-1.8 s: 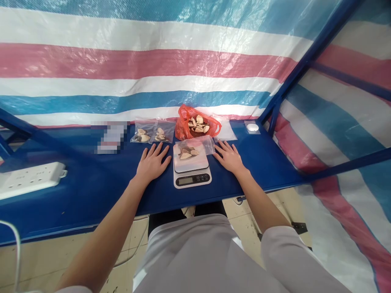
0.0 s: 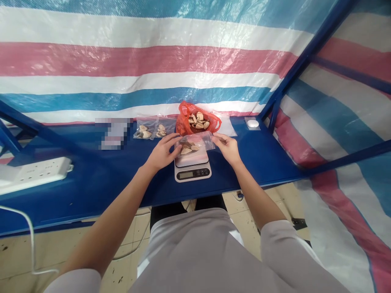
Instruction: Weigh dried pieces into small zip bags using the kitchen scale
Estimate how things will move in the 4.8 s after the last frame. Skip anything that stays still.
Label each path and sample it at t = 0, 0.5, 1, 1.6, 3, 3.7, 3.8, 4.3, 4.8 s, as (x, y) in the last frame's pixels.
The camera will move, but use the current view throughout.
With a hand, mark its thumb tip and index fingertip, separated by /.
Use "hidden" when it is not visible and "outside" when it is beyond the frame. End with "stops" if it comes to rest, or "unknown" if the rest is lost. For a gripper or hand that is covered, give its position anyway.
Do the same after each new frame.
left hand: (181, 147)/(183, 139) (186, 148)/(189, 142) (192, 129)/(193, 125) (188, 128)/(185, 129) (180, 127)/(180, 131) stops
right hand: (212, 138)/(211, 135) (207, 143)/(208, 138) (201, 131)/(197, 128) (199, 123)/(197, 120) (197, 124)/(197, 129) stops

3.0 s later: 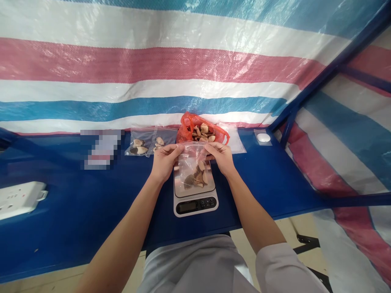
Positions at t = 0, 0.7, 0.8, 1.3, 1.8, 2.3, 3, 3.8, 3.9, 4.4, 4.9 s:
left hand: (184, 147)/(183, 150) (185, 148)/(183, 150) (185, 149)/(183, 151) (185, 150)/(183, 151) (186, 149)/(184, 150) (183, 149)/(182, 150) (188, 151)/(186, 153) (190, 153)/(189, 152) (190, 152)/(188, 152) (193, 155)/(191, 152) (193, 155)/(191, 153)
right hand: (205, 145)/(203, 147) (204, 146)/(203, 147) (203, 147)/(203, 147) (203, 147)/(204, 149) (203, 147)/(203, 148) (203, 148)/(204, 150) (201, 149)/(201, 150) (199, 151)/(198, 152) (199, 152)/(198, 152) (198, 153)/(198, 154) (198, 153)/(197, 156)

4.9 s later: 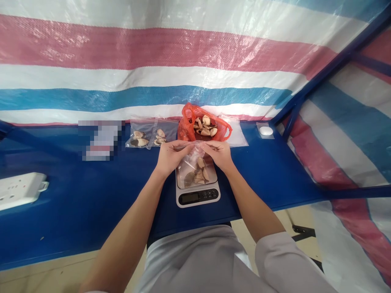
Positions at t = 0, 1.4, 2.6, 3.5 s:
left hand: (195, 147)/(193, 145) (193, 143)/(191, 143) (192, 142)/(190, 143) (187, 143)/(189, 144)

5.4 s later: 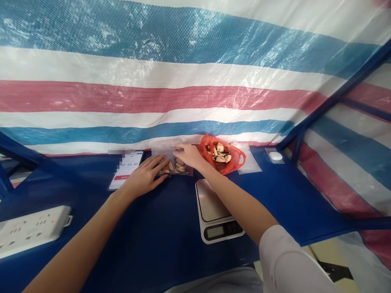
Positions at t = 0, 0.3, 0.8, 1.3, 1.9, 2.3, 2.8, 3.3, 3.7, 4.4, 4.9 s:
empty clear zip bag: hidden hidden hidden hidden (258, 161) (258, 161) (258, 161) (258, 161) (257, 163) (281, 178) (242, 176)
left hand: (167, 174)/(170, 161) (168, 173)/(172, 160) (169, 168)/(172, 158) (179, 175)/(180, 162) (196, 180)/(197, 170) (195, 178)/(195, 167) (194, 178)/(192, 167) (194, 178)/(192, 167) (194, 178)/(192, 167) (202, 171)/(201, 166) (219, 161)/(222, 168)

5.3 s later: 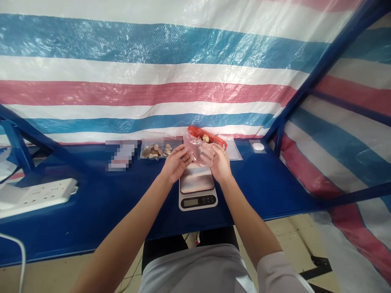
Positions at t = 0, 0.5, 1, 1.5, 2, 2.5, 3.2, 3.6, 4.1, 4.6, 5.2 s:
empty clear zip bag: (197, 152) (182, 160) (183, 160) (190, 158) (193, 160) (192, 162) (195, 161) (191, 162) (192, 161) (191, 160) (189, 154)
left hand: (189, 149)/(185, 146) (178, 150)/(176, 144) (176, 150)/(176, 146) (190, 146)/(188, 153) (195, 147)/(191, 153) (197, 152)/(194, 156) (190, 155)/(187, 157) (196, 152)/(193, 158) (189, 154)/(186, 159) (188, 158)/(187, 150) (193, 163)/(192, 144)
right hand: (211, 144)/(210, 145) (197, 137)/(195, 139) (187, 149)/(189, 149) (194, 151)/(192, 150) (195, 153)/(193, 152) (195, 155)/(192, 156) (200, 152)/(198, 154) (196, 155)/(194, 156) (198, 155)/(196, 155) (199, 155)/(197, 155) (195, 152)/(194, 152)

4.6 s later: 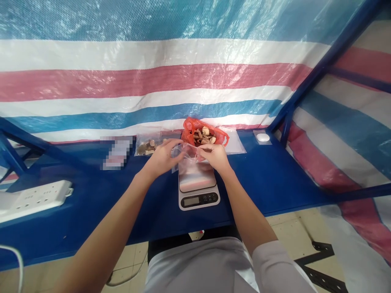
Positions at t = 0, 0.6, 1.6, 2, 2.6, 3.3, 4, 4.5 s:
empty clear zip bag: (188, 158) (186, 151) (183, 152) (186, 150) (181, 142) (177, 143) (176, 143) (173, 142)
left hand: (185, 154)/(185, 145) (192, 159)/(189, 138) (192, 159)/(186, 140) (198, 156)/(190, 137) (191, 145)/(183, 131) (185, 145)/(177, 132) (182, 145)/(175, 133) (180, 144)/(173, 133)
right hand: (198, 150)/(195, 150) (193, 147)/(192, 147) (184, 149)/(185, 154) (185, 149)/(186, 152) (204, 135)/(201, 136) (193, 142)/(190, 143) (195, 143)/(189, 145) (192, 141)/(189, 142)

